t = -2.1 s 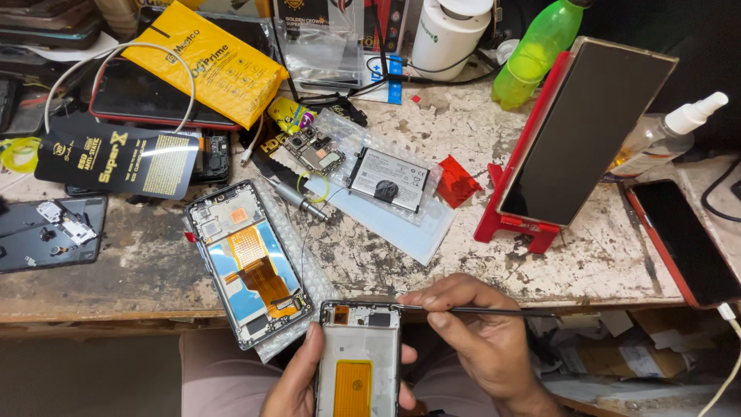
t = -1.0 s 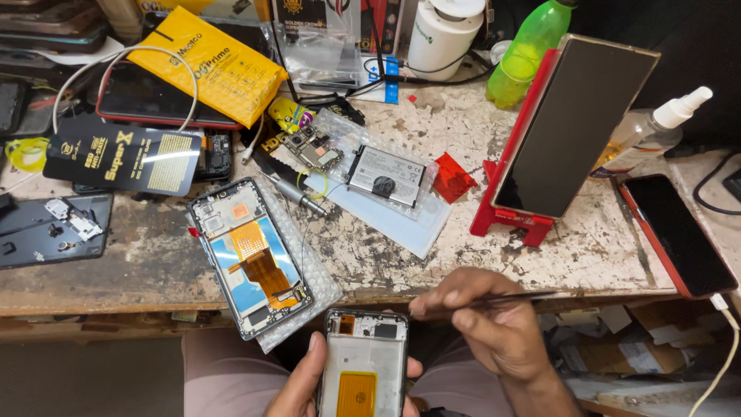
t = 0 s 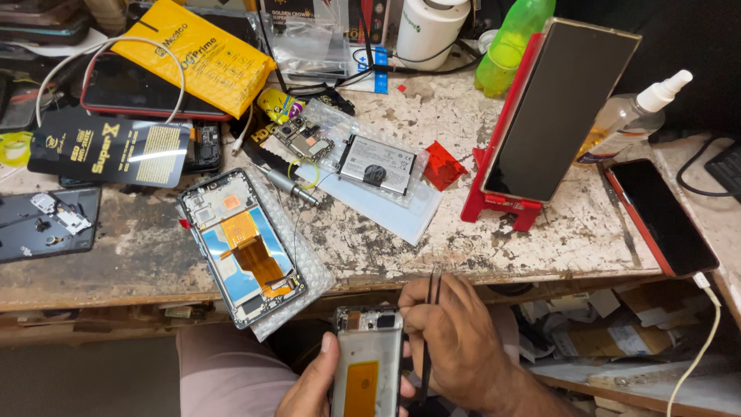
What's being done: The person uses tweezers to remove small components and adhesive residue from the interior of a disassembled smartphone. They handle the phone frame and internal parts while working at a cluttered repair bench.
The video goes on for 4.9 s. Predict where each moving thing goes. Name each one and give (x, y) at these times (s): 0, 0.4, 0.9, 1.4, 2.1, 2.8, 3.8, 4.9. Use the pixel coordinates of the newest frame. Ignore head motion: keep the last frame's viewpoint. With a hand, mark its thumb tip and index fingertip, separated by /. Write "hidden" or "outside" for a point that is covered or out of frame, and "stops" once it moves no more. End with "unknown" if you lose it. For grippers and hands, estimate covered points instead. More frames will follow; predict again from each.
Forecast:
silver phone frame with yellow patch: (367, 367) (361, 369) (363, 373) (364, 375) (369, 380) (371, 385) stops
black tweezers: (430, 336) (476, 344) (511, 352) (515, 335) (505, 356) (481, 333) (539, 356) (467, 348)
left hand: (324, 336)/(392, 344) (314, 332)/(388, 333) (312, 336)/(398, 340) (309, 338)/(391, 331) (318, 340)/(413, 367) (318, 348)/(400, 350) (322, 353)/(409, 374) (320, 358)/(391, 349)
right hand: (405, 331)/(413, 319) (436, 330)/(435, 314) (454, 339)/(452, 321) (464, 321)/(462, 310) (442, 341)/(439, 328) (442, 338)/(438, 330) (496, 346)/(479, 325) (413, 329)/(416, 317)

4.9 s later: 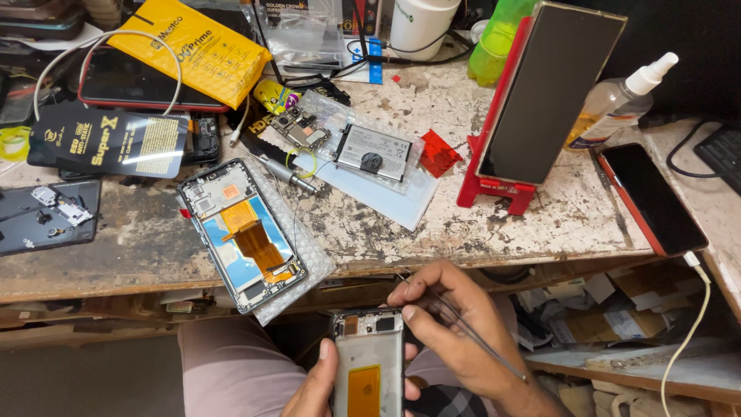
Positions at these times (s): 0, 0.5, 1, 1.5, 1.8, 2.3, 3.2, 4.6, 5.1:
silver phone frame with yellow patch: (369, 370) (369, 372) (370, 373) (377, 357) (372, 325) (367, 308) (369, 307) (371, 329) (372, 335)
black tweezers: (463, 327) (437, 344) (430, 349) (484, 323) (506, 285) (478, 266) (469, 261) (476, 283) (490, 283)
left hand: (321, 343)/(390, 333) (321, 348)/(388, 336) (329, 342)/(401, 350) (330, 321)/(403, 319) (326, 285)/(398, 284) (323, 269)/(392, 272) (329, 267)/(398, 277) (323, 295)/(403, 298) (323, 303)/(405, 310)
right hand: (411, 311)/(414, 299) (404, 322)/(411, 312) (401, 327)/(405, 313) (434, 295)/(452, 287) (480, 249)/(447, 246) (432, 265)/(431, 253) (424, 264)/(419, 255) (444, 284)/(441, 280) (455, 284)/(451, 277)

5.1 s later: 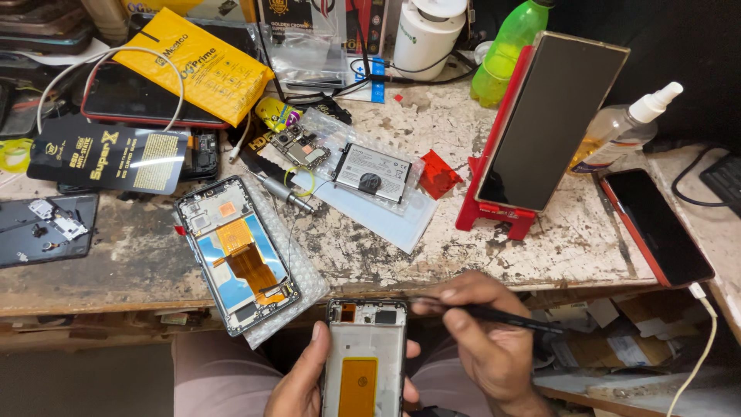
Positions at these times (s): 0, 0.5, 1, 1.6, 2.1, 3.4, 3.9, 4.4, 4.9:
black tweezers: (486, 314) (453, 342) (448, 344) (447, 334) (463, 323) (466, 315) (430, 362) (453, 355) (474, 348)
left hand: (316, 327)/(400, 336) (326, 338)/(397, 343) (326, 345)/(396, 343) (325, 333)/(400, 345) (324, 332)/(403, 343) (322, 335)/(395, 333) (328, 339)/(395, 350) (331, 337)/(385, 349) (315, 337)/(389, 336)
right hand: (451, 313)/(447, 305) (410, 329)/(418, 305) (413, 319)/(415, 313) (421, 307)/(427, 299) (413, 314)/(403, 304) (413, 304)/(403, 315) (413, 342)/(408, 313) (413, 348)/(408, 326) (445, 322)/(442, 317)

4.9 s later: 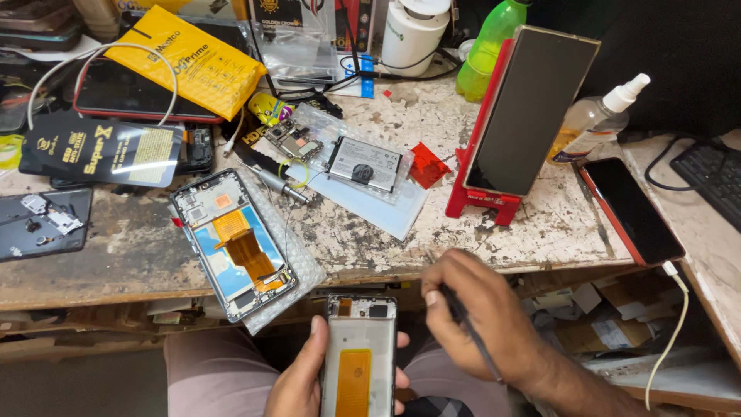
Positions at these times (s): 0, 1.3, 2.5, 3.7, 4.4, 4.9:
silver phone frame with yellow patch: (360, 357) (373, 354) (375, 326) (358, 326) (359, 348) (359, 356)
black tweezers: (467, 324) (425, 357) (442, 293) (523, 303) (522, 315) (488, 339)
left hand: (313, 322)/(385, 319) (335, 317)/(388, 329) (334, 285)/(394, 300) (313, 282)/(385, 286) (315, 303)/(387, 311) (315, 312)/(391, 321)
right hand: (439, 302)/(436, 297) (418, 322)/(412, 298) (423, 272)/(421, 261) (493, 288)/(492, 288) (479, 286)/(475, 285) (439, 306)/(430, 290)

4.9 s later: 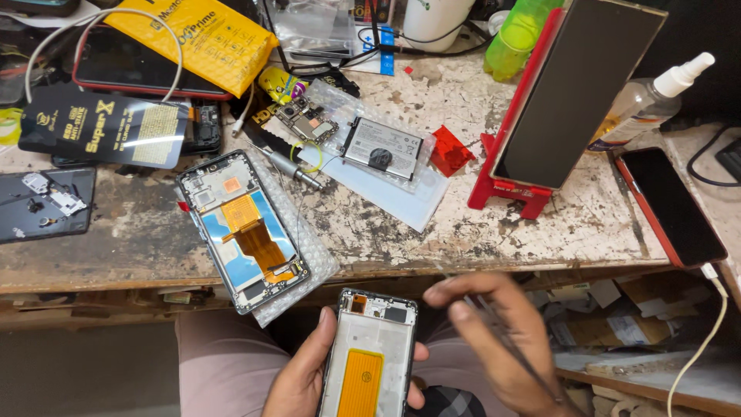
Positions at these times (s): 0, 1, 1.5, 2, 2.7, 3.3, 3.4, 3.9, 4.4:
silver phone frame with yellow patch: (369, 357) (369, 328) (365, 321) stops
black tweezers: (509, 345) (480, 291) (465, 286) (468, 287) (467, 289) (461, 285) stops
left hand: (323, 309)/(404, 321) (327, 279)/(395, 287) (324, 273)/(394, 282) (324, 273)/(391, 276) (322, 275)/(387, 273) (323, 272)/(393, 283) stops
right hand: (456, 308)/(446, 290) (444, 280)/(441, 259) (415, 279)/(414, 267) (419, 277)/(417, 272) (421, 280)/(418, 271) (419, 277)/(424, 265) stops

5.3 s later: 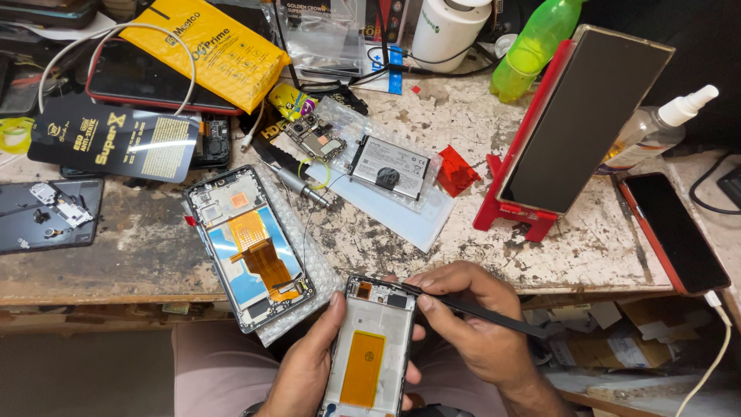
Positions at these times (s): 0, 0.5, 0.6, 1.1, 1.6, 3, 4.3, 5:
silver phone frame with yellow patch: (372, 347) (372, 349) (372, 349) (376, 354) (380, 366) (384, 386) (386, 383) (388, 380)
black tweezers: (468, 309) (462, 306) (461, 306) (464, 312) (458, 325) (417, 355) (438, 357) (483, 345)
left hand: (334, 296)/(401, 307) (334, 298)/(396, 301) (334, 296)/(402, 306) (344, 301)/(417, 330) (344, 317)/(414, 345) (348, 343)/(408, 359) (352, 341)/(403, 353) (345, 330)/(408, 321)
right hand: (428, 301)/(430, 294) (422, 303)/(426, 297) (422, 303)/(426, 297) (420, 305)/(425, 297) (414, 316)/(418, 308) (395, 347)/(390, 322) (410, 338)/(407, 320) (442, 328)/(432, 289)

